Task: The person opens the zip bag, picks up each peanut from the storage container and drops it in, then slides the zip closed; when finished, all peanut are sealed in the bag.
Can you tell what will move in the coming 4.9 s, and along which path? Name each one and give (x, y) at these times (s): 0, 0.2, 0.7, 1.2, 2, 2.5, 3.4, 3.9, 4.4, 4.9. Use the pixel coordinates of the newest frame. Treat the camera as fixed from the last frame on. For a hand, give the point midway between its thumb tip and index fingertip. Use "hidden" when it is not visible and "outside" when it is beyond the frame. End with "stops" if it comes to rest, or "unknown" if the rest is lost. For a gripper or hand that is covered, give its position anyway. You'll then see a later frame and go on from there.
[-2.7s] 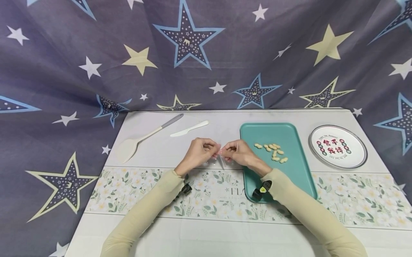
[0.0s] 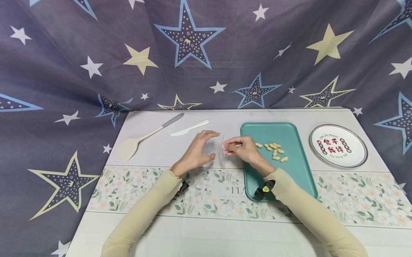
left hand: (213, 144) (217, 147) stops
right hand: (220, 145) (220, 144) (218, 144) (218, 145) (221, 144) (225, 144) (228, 142) (241, 142) (256, 146) (270, 149)

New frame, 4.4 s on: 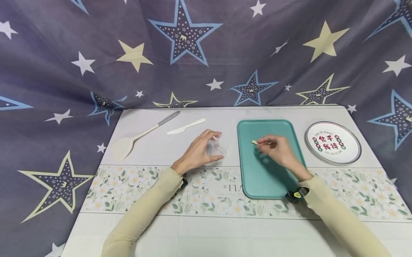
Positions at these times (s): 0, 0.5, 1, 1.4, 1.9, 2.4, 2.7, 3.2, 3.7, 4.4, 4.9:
peanut in shell: (281, 156) (281, 156) (281, 156) (280, 157) (279, 156) (273, 153) (267, 152) (254, 149) (242, 146) (226, 146) (224, 149)
right hand: (253, 144) (267, 147) (274, 153) (274, 156) (273, 157) (268, 154) (262, 152) (249, 149) (236, 147) (221, 148) (219, 150)

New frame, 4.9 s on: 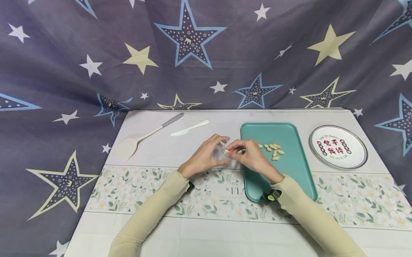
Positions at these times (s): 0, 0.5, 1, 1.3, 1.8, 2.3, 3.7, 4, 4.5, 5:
peanut in shell: (276, 158) (276, 158) (276, 158) (276, 158) (276, 158) (275, 159) (251, 152) (241, 150) (230, 151) (228, 152)
right hand: (222, 152) (228, 150) (248, 146) (260, 147) (269, 155) (269, 160) (246, 152) (236, 151) (225, 152) (224, 153)

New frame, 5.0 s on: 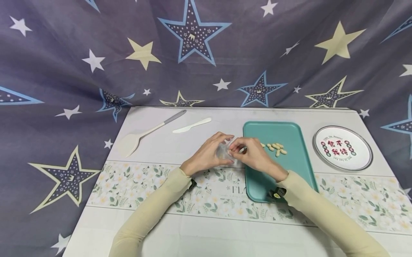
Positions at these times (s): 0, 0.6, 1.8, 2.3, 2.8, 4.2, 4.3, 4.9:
peanut in shell: (283, 151) (283, 151) (283, 151) (284, 152) (283, 151) (272, 150) (269, 150) (251, 148)
right hand: (226, 152) (234, 149) (276, 150) (281, 151) (278, 151) (267, 151) (264, 150) (245, 148)

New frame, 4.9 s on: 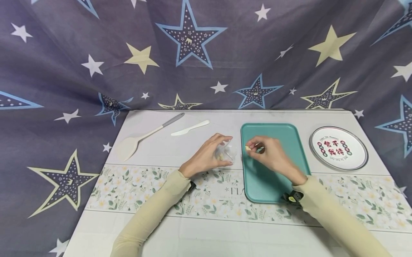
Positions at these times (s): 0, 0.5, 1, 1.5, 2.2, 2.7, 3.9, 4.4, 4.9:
peanut in shell: (248, 148) (237, 151) (232, 153) hidden hidden hidden hidden hidden hidden
peanut in shell: (277, 146) (277, 146) (277, 146) (277, 146) hidden hidden (277, 143) (277, 142) (270, 142)
right hand: (242, 149) (231, 151) (229, 152) (234, 150) (255, 148) (267, 145) (272, 143) (271, 142) (264, 142)

